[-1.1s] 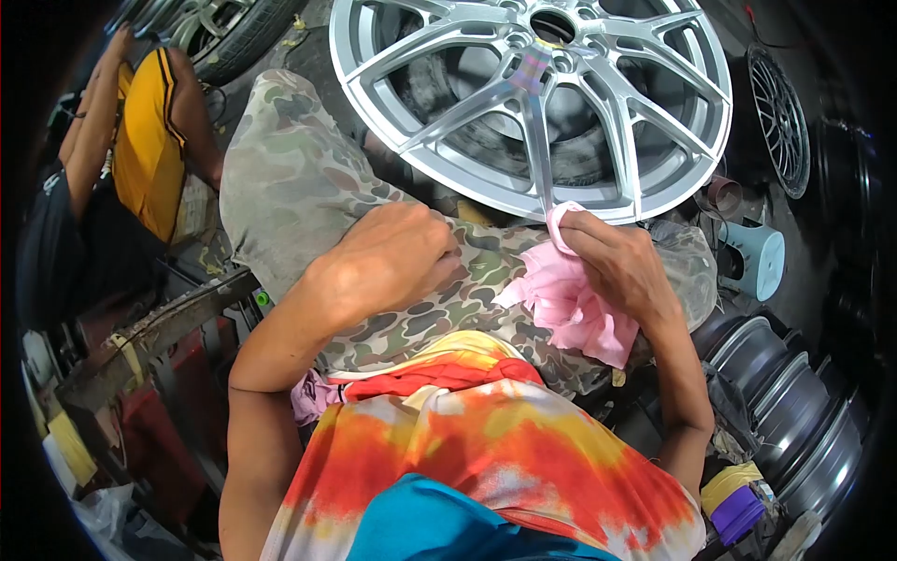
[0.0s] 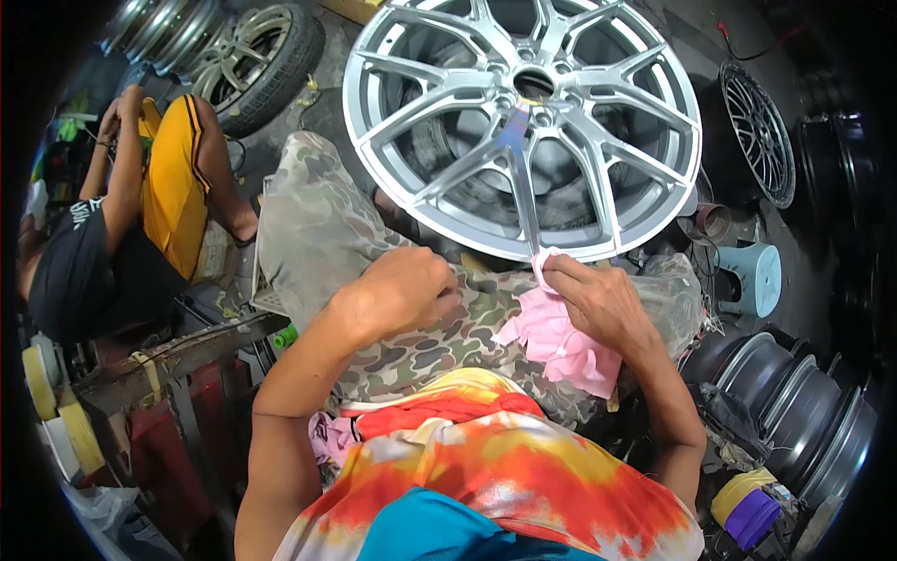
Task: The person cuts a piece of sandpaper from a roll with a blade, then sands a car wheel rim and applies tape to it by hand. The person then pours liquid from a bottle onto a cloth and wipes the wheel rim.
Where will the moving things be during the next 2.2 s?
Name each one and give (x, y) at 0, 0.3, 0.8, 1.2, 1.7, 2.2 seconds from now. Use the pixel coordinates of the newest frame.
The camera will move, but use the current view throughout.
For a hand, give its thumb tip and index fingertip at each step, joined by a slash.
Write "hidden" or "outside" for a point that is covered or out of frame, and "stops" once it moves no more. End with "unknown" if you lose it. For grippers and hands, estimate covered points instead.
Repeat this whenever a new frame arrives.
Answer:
pink wiping cloth: (559, 334) (549, 339) (465, 291) (169, 328) (281, 393) (323, 419)
left hand: (449, 298)/(440, 291) (482, 322)/(494, 271) (421, 285)/(426, 249) (104, 321)/(77, 300) (240, 381)/(236, 361) (303, 321)/(295, 319)
right hand: (569, 287)/(556, 279) (548, 314)/(542, 294) (639, 335)/(641, 322) (593, 361)/(607, 354) (599, 307)/(592, 297) (547, 304)/(557, 280)

